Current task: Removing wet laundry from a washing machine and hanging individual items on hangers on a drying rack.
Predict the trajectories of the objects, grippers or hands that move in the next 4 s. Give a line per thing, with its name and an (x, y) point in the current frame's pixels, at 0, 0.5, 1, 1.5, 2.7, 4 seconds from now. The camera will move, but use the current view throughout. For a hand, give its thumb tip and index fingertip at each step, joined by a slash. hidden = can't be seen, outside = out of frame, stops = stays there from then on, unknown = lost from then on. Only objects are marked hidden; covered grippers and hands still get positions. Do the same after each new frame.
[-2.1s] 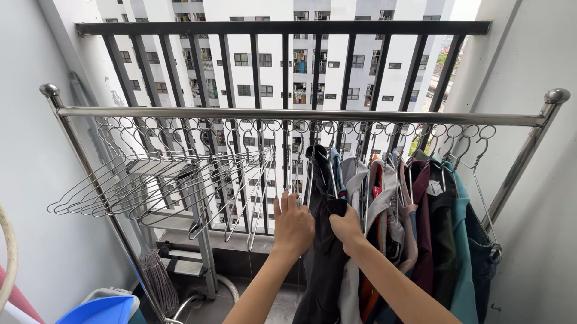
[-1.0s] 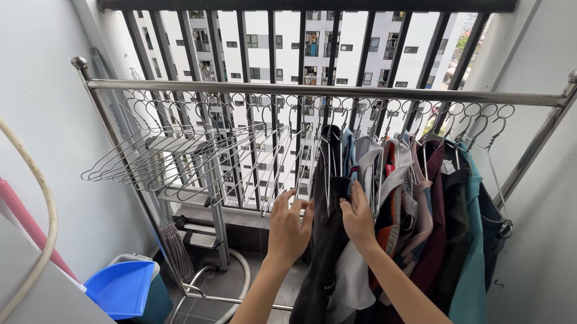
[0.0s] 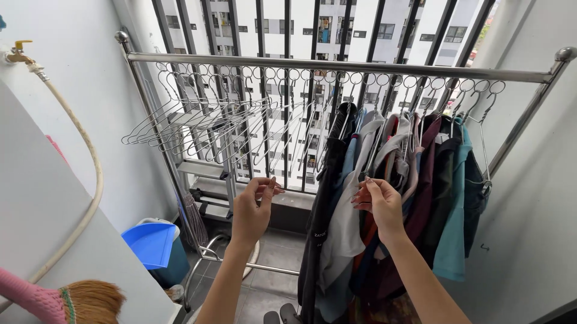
left hand: (271, 183)/(276, 184) (256, 218)/(267, 215) (208, 277)/(225, 275) outside unknown
right hand: (369, 179)/(361, 186) (363, 193)/(352, 195) (320, 215)/(306, 222) (262, 248)/(241, 250) outside outside

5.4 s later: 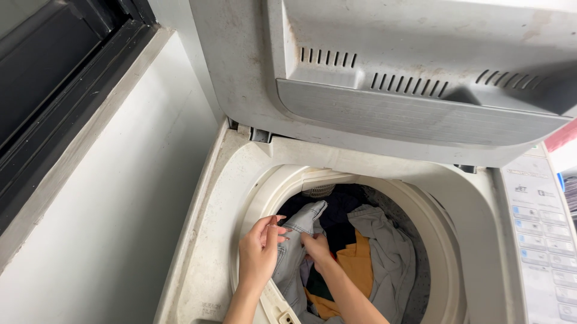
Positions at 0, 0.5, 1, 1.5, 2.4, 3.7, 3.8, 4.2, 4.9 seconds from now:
light grey jeans: (293, 248) (310, 254) (330, 270) (368, 260) (395, 318) outside outside (381, 202) (259, 200)
left hand: (273, 223)/(285, 219) (283, 228)/(291, 226) (294, 241)/(301, 230) (362, 267)/(348, 254) (350, 233)/(338, 263) outside/(476, 234) outside/(448, 216) outside/(452, 268) (254, 312)/(216, 194)
right hand: (303, 237)/(304, 236) (329, 254)/(322, 241) (353, 280)/(337, 257) (332, 313)/(323, 285) outside/(383, 272) outside/(509, 234) outside/(523, 252) outside/(443, 276) (443, 287)/(451, 265)

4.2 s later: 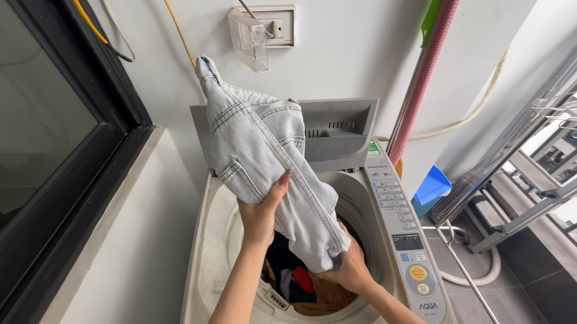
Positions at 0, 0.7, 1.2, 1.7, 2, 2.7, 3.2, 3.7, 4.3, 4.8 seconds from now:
light grey jeans: (275, 171) (231, 182) (266, 198) (283, 187) (280, 189) (235, 175) (272, 165) (350, 163) outside outside
left hand: (287, 183)/(281, 170) (232, 184)/(218, 165) (259, 208)/(235, 190) (303, 231)/(258, 190) (291, 225)/(252, 181) (235, 185)/(186, 161) (265, 186)/(213, 155) (340, 176)/(290, 137) outside/(499, 143) outside
right hand: (315, 279)/(337, 222) (346, 235)/(347, 222) (337, 205)/(337, 188) (316, 207)/(322, 196) (312, 212)/(317, 193) (306, 259)/(318, 191) (395, 196)/(396, 171) (502, 196)/(517, 169) outside outside

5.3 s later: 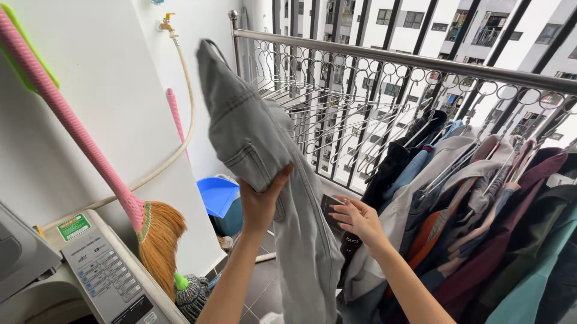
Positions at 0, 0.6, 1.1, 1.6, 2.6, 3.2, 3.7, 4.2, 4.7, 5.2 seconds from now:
light grey jeans: (284, 193) (315, 177) (322, 178) (316, 154) (308, 171) (319, 170) (326, 184) (297, 193) (275, 207) (257, 180)
left hand: (290, 172)/(253, 151) (321, 192)/(311, 161) (303, 182)/(296, 159) (338, 188)/(297, 133) (297, 162)/(302, 149) (316, 162)/(298, 171) (280, 150)/(283, 144) (216, 101)/(225, 102) (215, 95)/(226, 92) (235, 90)/(244, 87)
right hand: (345, 200)/(338, 195) (383, 156)/(353, 154) (338, 150)/(346, 149) (324, 173)/(326, 173) (334, 155)/(339, 149) (354, 161)/(359, 154) (399, 155)/(396, 153) (427, 161)/(422, 156) (367, 213)/(360, 214) (382, 157)/(389, 154)

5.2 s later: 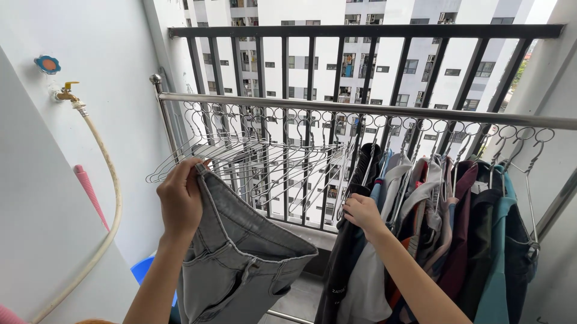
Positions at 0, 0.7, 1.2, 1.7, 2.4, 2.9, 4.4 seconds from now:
light grey jeans: (239, 265) (283, 258) (299, 254) (294, 262) (304, 287) (303, 291) (300, 302)
metal wire hanger: (348, 176) (352, 169) (359, 161) (377, 177) (421, 193) (412, 224) (386, 215)
left hand: (192, 167)/(203, 162) (237, 173)/(247, 166) (261, 169)/(271, 161) (255, 160)/(265, 154) (241, 156)/(262, 147) (247, 161)/(260, 161) (238, 161)/(246, 162)
right hand: (350, 200)/(353, 195) (345, 197)/(348, 196) (355, 191)/(350, 186) (384, 191)/(376, 193) (502, 259)/(465, 247) (525, 290)/(484, 283) (467, 243)/(445, 256)

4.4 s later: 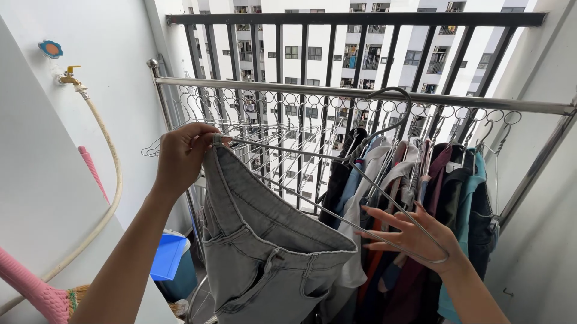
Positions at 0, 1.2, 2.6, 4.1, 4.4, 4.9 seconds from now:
metal wire hanger: (343, 180) (282, 130) (261, 153) (262, 166) stops
left hand: (212, 131)/(219, 133) (145, 132)/(152, 123) (129, 157)/(139, 158) (137, 185)/(147, 174) (146, 186)/(155, 178) (141, 182)/(151, 177)
right hand: (416, 207)/(394, 217) (416, 231)/(405, 231) (415, 198)/(415, 195) (412, 205)/(407, 200) (407, 210)/(402, 206) (409, 204)/(406, 194)

